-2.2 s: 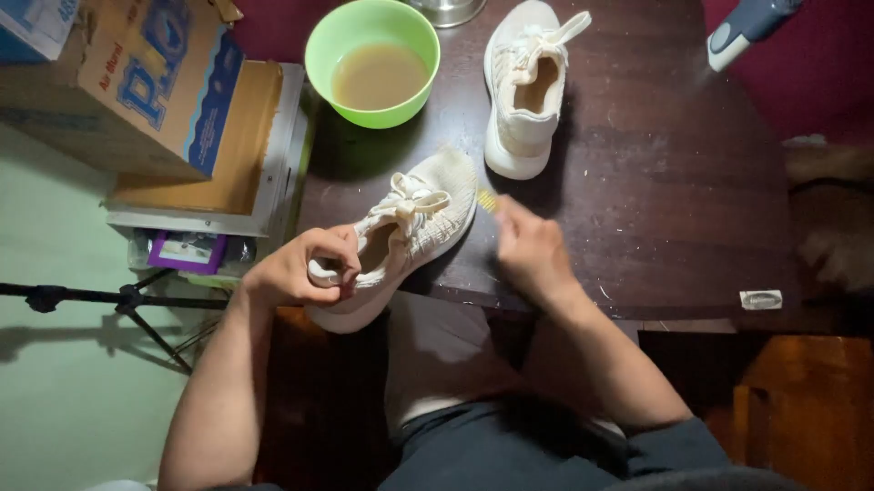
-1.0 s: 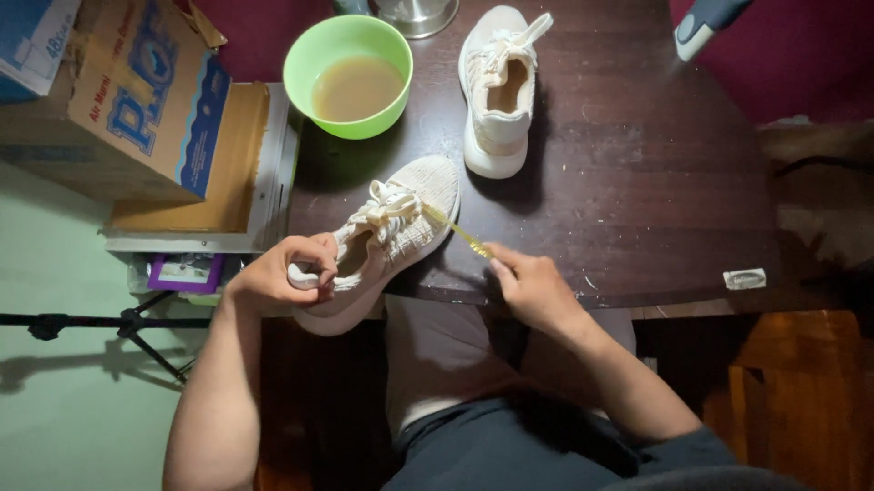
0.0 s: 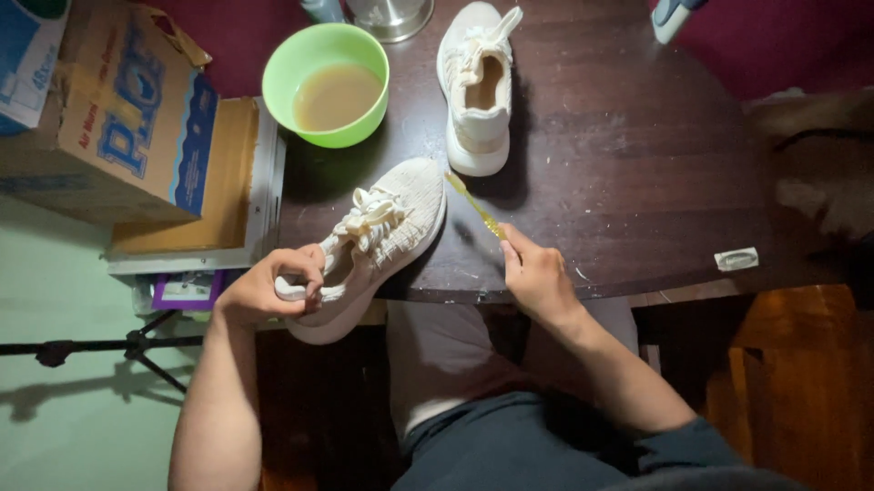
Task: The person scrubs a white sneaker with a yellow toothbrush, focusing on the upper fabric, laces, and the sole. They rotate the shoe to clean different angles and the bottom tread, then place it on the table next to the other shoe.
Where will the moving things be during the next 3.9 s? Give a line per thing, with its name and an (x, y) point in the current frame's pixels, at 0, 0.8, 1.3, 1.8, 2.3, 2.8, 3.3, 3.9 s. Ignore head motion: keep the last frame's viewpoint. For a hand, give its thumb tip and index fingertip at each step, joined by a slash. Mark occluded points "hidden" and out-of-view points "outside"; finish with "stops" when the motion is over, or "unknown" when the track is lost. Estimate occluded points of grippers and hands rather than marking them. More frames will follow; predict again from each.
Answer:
white knit sneaker: (369, 245) (369, 246) (401, 245) (405, 261) (406, 264) (405, 265) (404, 265) (400, 257)
yellow toothbrush: (482, 214) (481, 214) (477, 209) (498, 205) (516, 187) (498, 208) (486, 215) (506, 199)
left hand: (320, 315)/(312, 302) (316, 314)/(310, 301) (383, 356)/(397, 343) (409, 368)/(410, 377) (417, 369)/(403, 382) (406, 373)/(403, 382) (408, 377)/(402, 386) (399, 365)/(389, 379)
right hand: (506, 244)/(499, 225) (503, 238)/(497, 227) (505, 232)/(496, 218) (526, 231)/(515, 215) (545, 222)/(543, 219) (527, 233)/(517, 215) (520, 243)/(506, 235) (534, 227)/(520, 228)

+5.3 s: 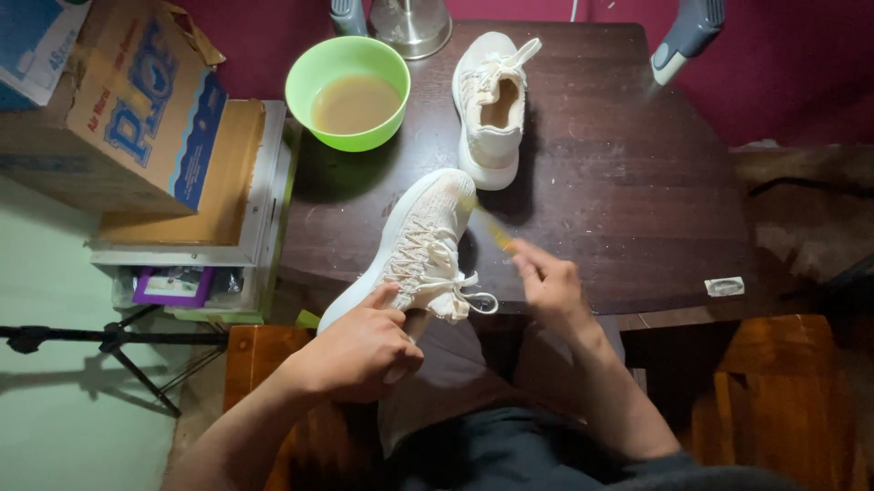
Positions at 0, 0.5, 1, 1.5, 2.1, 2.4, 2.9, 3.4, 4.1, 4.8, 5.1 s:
white knit sneaker: (410, 256) (409, 251) (406, 250) (396, 257) (398, 258) (391, 256) (390, 251) (391, 246) (402, 246) (403, 337) (420, 327)
yellow toothbrush: (496, 232) (479, 230) (478, 230) (468, 216) (493, 190) (463, 227) (478, 234) (487, 222) (492, 211) (473, 318) (478, 361)
left hand: (407, 362)/(392, 378) (409, 376)/(396, 370) (377, 370)/(374, 355) (356, 358)/(354, 341) (353, 360)/(358, 341) (348, 350)/(359, 329) (340, 323)/(333, 310) (354, 317)/(350, 291) (373, 243)/(368, 286) (363, 318)/(401, 334) (353, 304)/(424, 289)
right hand: (519, 261)/(510, 240) (510, 257)/(501, 244) (509, 251)/(499, 240) (498, 242)/(490, 235) (516, 219)/(500, 222) (490, 249)/(478, 247) (494, 254)/(485, 252) (507, 251)/(498, 248) (508, 240)/(500, 235) (513, 340)/(508, 323) (522, 379)/(519, 367)

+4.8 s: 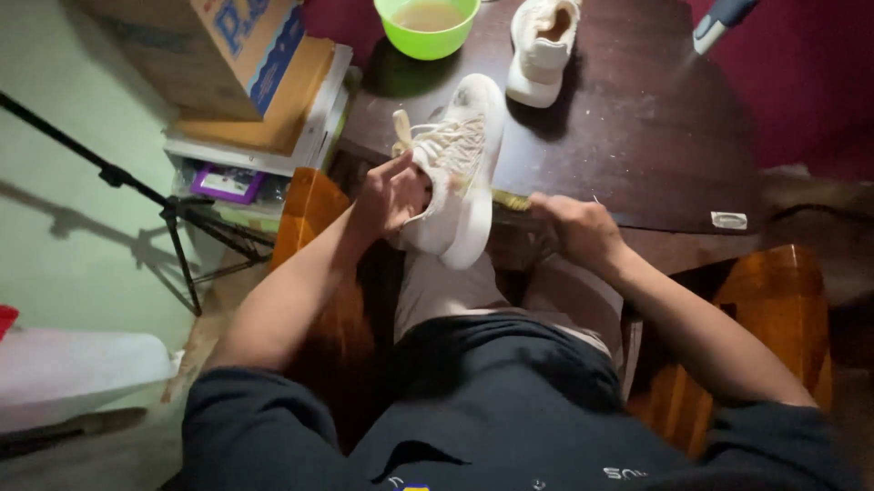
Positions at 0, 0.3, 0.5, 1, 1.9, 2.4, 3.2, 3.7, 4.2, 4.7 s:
white knit sneaker: (452, 170) (465, 176) (459, 165) (447, 151) (451, 146) stops
yellow toothbrush: (507, 199) (504, 229) (504, 220) (479, 221) (497, 175) (492, 219) (494, 202) (493, 221) (506, 214) (502, 210)
left hand: (424, 145)/(451, 166) (417, 134)/(475, 147) (409, 125)/(469, 139) (395, 128)/(464, 139) (396, 106)/(459, 144) (388, 113)/(460, 127) (435, 156)/(434, 175) (435, 158)/(440, 163) (442, 152)/(442, 161) (465, 169)/(447, 137)
right hand: (538, 225)/(536, 209) (540, 250)/(540, 242) (534, 244)/(531, 245) (520, 228)/(507, 221) (537, 186)/(523, 187) (543, 212)/(513, 202) (533, 192)/(517, 194) (538, 214)/(509, 209) (548, 217)/(518, 216) (556, 212)/(525, 204)

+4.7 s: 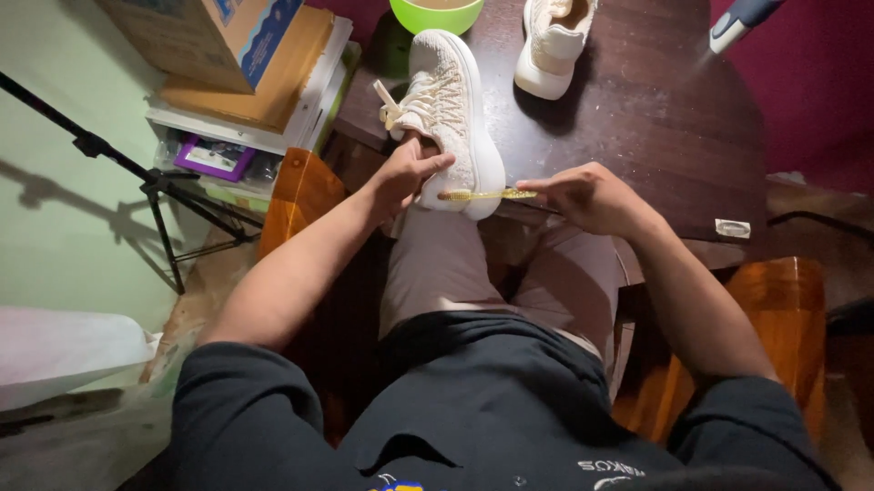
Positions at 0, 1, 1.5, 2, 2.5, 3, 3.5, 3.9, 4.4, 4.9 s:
white knit sneaker: (449, 125) (450, 123) (451, 122) (449, 123) (448, 122) (447, 124) (454, 125) (457, 138) (459, 139) (467, 152)
yellow toothbrush: (497, 195) (501, 213) (496, 212) (494, 206) (504, 201) (506, 182) (495, 184) (505, 169) (509, 168) (539, 137)
left hand: (460, 151)/(440, 117) (453, 148)/(435, 115) (455, 149)/(435, 116) (452, 148)/(434, 116) (453, 148)/(436, 117) (434, 135)/(439, 136) (422, 103)/(453, 118) (427, 104)/(458, 129) (439, 124)/(465, 144) (467, 176)/(456, 155)
right hand: (553, 199)/(522, 190) (544, 208)/(518, 207) (541, 210)/(518, 209) (541, 204)/(522, 199) (548, 195)/(528, 197) (556, 187)/(537, 189) (535, 184)/(521, 174) (542, 184)/(526, 172) (542, 180)/(533, 164) (560, 162)/(541, 147)

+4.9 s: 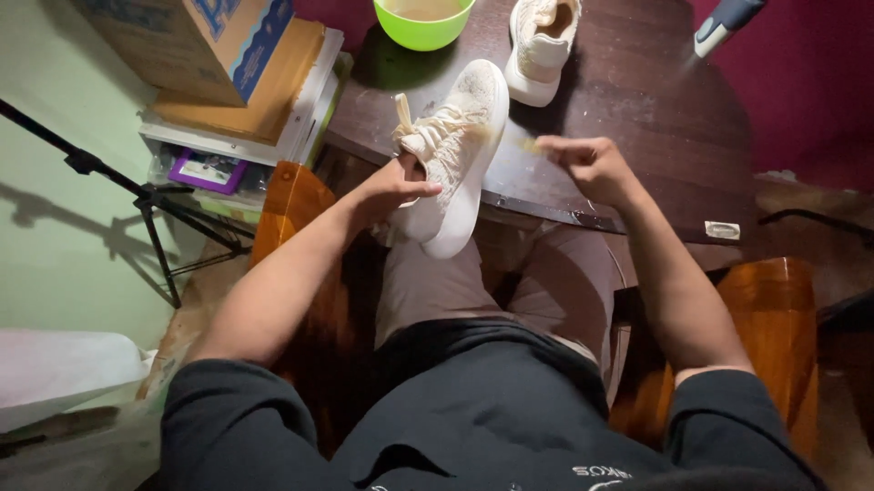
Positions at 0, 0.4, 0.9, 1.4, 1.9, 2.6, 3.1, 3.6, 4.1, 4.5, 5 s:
white knit sneaker: (452, 158) (455, 159) (456, 158) (461, 160) (476, 166) (439, 203) (428, 196) (428, 200) (424, 199) (428, 198) (416, 200)
yellow toothbrush: (524, 142) (528, 132) (537, 95) (526, 98) (519, 112) (591, 121) (490, 151) (486, 148) (454, 213) (463, 174) (455, 250)
left hand: (452, 182)/(441, 162) (447, 189)/(445, 150) (455, 186)/(450, 160) (455, 186)/(437, 172) (439, 267)/(464, 200) (424, 184)/(436, 174) (409, 131)/(425, 151) (389, 89)/(445, 141) (373, 92)/(449, 135) (392, 118)/(365, 171) (395, 106)/(363, 167)
right hand: (546, 166)/(526, 151) (558, 146)/(539, 132) (565, 106)/(550, 94) (550, 116)/(543, 102) (536, 150)/(537, 122) (601, 173)/(608, 139) (532, 181)/(512, 157) (530, 180)/(504, 162) (508, 225)/(475, 208) (518, 206)/(488, 182) (528, 259)/(482, 256)

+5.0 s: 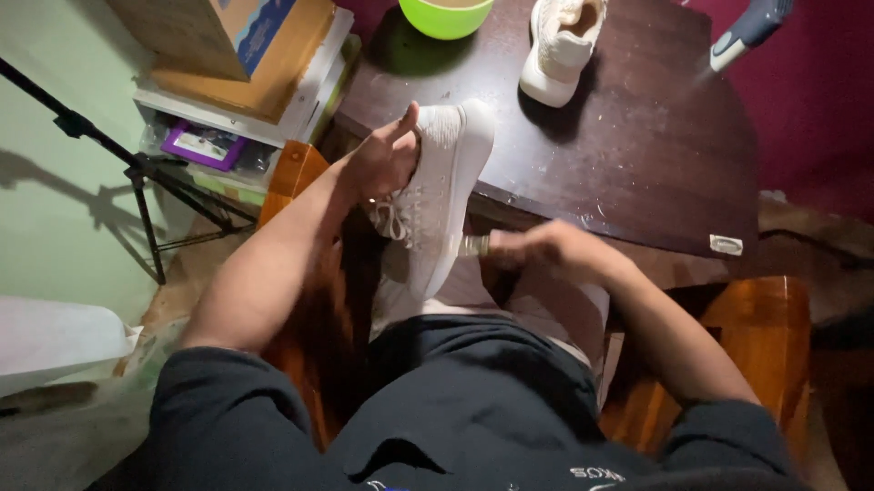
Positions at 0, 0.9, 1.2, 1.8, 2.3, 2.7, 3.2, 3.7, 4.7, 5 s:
white knit sneaker: (437, 191) (435, 191) (434, 189) (433, 188) (433, 186) (432, 185) (433, 186) (428, 194) (413, 157) (418, 152)
yellow toothbrush: (467, 245) (489, 206) (500, 162) (496, 172) (518, 106) (533, 120) (513, 185) (512, 141) (453, 138) (467, 101)
left hand: (424, 93)/(386, 153) (393, 86)/(470, 133) (426, 136)/(439, 139) (433, 147)/(435, 140) (428, 140)/(429, 138) (424, 138)/(427, 132) (431, 96)/(412, 136) (435, 91)/(449, 129) (444, 74)/(440, 95) (443, 69)/(438, 97)
right hand: (540, 260)/(493, 253) (539, 213)/(511, 203) (547, 176)/(525, 175) (553, 184)/(526, 185) (563, 137)/(538, 110) (562, 141)/(545, 114) (554, 216)/(524, 194) (532, 172)/(518, 154) (504, 145)/(468, 133) (512, 116)/(481, 101)

